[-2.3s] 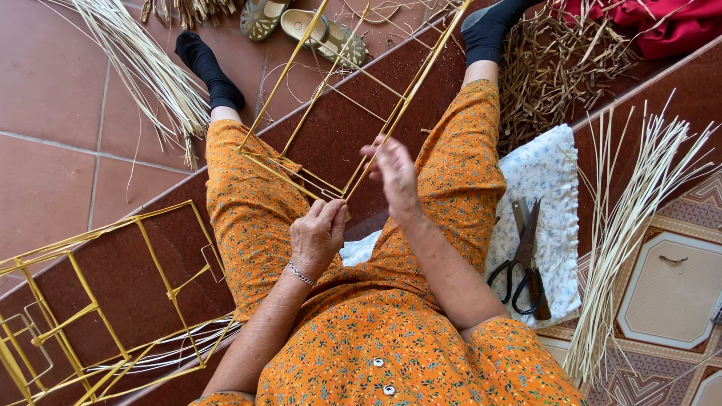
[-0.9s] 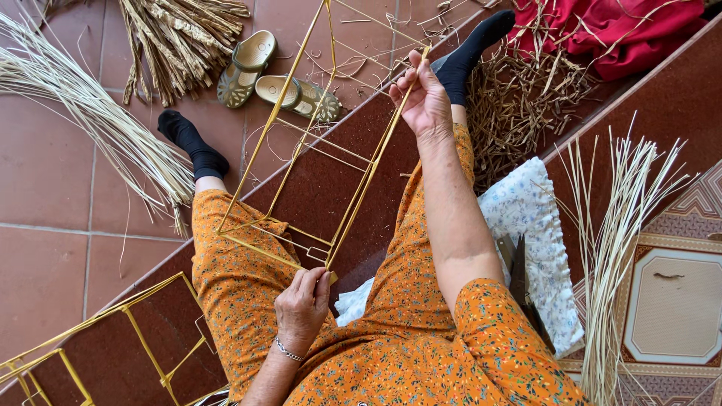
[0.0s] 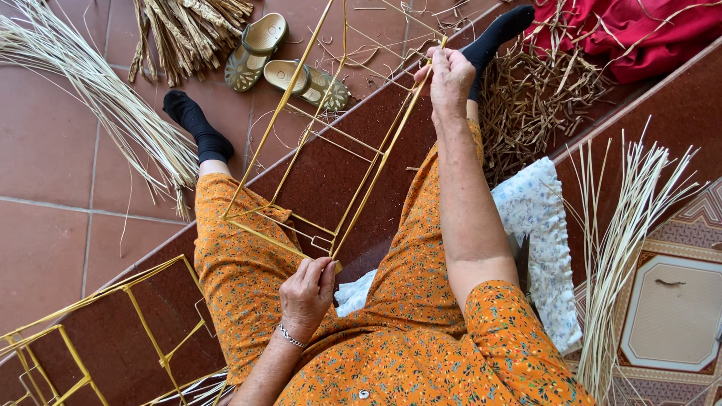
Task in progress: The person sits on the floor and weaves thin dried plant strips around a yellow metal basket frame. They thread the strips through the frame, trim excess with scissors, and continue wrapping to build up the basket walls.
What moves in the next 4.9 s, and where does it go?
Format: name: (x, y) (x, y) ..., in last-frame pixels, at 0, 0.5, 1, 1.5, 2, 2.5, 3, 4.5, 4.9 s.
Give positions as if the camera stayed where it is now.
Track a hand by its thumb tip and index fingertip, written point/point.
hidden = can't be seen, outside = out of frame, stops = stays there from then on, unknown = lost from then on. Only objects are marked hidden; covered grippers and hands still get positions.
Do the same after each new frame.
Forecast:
yellow metal basket frame: (336, 126) (342, 138) (334, 150) (328, 153) (321, 163) (334, 155) (329, 168) (321, 172) (321, 167)
roll of yellow tape: hidden hidden hidden hidden (308, 285) (305, 273) (327, 270) hidden hidden
black scissors: (523, 268) (523, 268) (523, 268) (523, 268) (523, 268) (523, 268) (523, 268) (396, 290) (379, 300)
left hand: (333, 263)/(328, 261) (334, 261)/(329, 264) (333, 265)/(328, 264) (331, 277)/(323, 260) (325, 278)/(319, 267) (338, 259)/(333, 264) (326, 267)/(327, 255) stops
right hand: (438, 50)/(428, 52) (418, 101)/(416, 102) (339, 227)/(334, 219) (334, 233)/(322, 228) (336, 235)/(328, 236) (340, 246)/(331, 250) (509, 285)/(514, 279) (407, 314)/(396, 282) (386, 322)/(377, 285)

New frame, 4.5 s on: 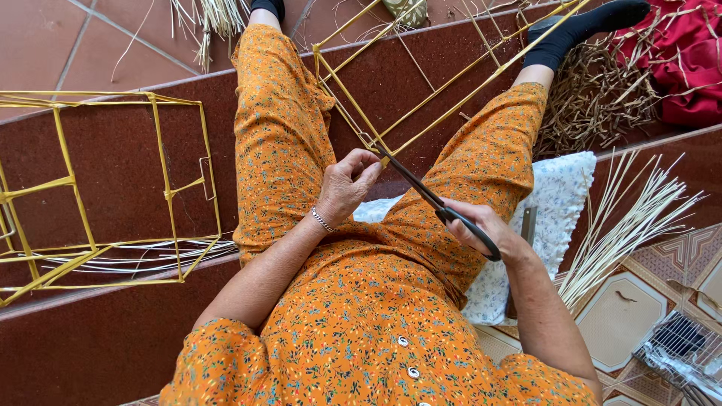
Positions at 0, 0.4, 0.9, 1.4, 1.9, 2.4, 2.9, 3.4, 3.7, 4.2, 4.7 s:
yellow metal basket frame: (423, 62) (422, 59) (425, 56) (439, 47) (463, 43) (487, 41) (501, 37) (614, 23) (614, 23) (614, 23) outside
roll of yellow tape: hidden hidden hidden hidden (474, 91) (554, 4) (479, 115) (485, 173) (487, 172) (493, 169) (477, 47)
black scissors: (440, 205) (430, 204) (531, 235) (505, 267) (579, 266) stops
left hand: (378, 166)/(377, 164) (376, 167)/(375, 165) (387, 178)/(383, 175) (401, 163)/(397, 162) (518, 41)/(508, 46) outside (475, 59)/(476, 63) (489, 184)/(497, 170) (493, 187)/(506, 176) (497, 191)/(527, 135) (481, 19)/outside
right hand: (451, 226)/(437, 202) (431, 224)/(423, 195) (509, 249)/(523, 229) (488, 281)/(513, 271) (454, 199)/(490, 156) (490, 160)/(469, 152) (535, 117)/(503, 98) (573, 151)/(568, 139) (512, 185)/(526, 182) (540, 160)/(545, 166) (553, 21)/(560, 31)

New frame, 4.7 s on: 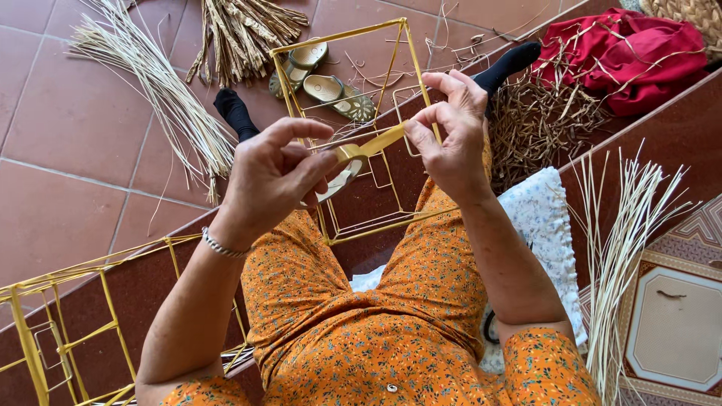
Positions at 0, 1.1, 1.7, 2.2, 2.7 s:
roll of yellow tape: (338, 173) (324, 161) hidden hidden (238, 176)
left hand: (331, 157)/(331, 134) (331, 146)/(324, 131) (303, 155)/(281, 155) (299, 154)/(290, 153) (311, 150)/(301, 153)
right hand: (407, 126)/(416, 130) (401, 130)/(405, 133) (397, 132)/(403, 137) (397, 131)/(403, 136) (396, 127)/(400, 119)

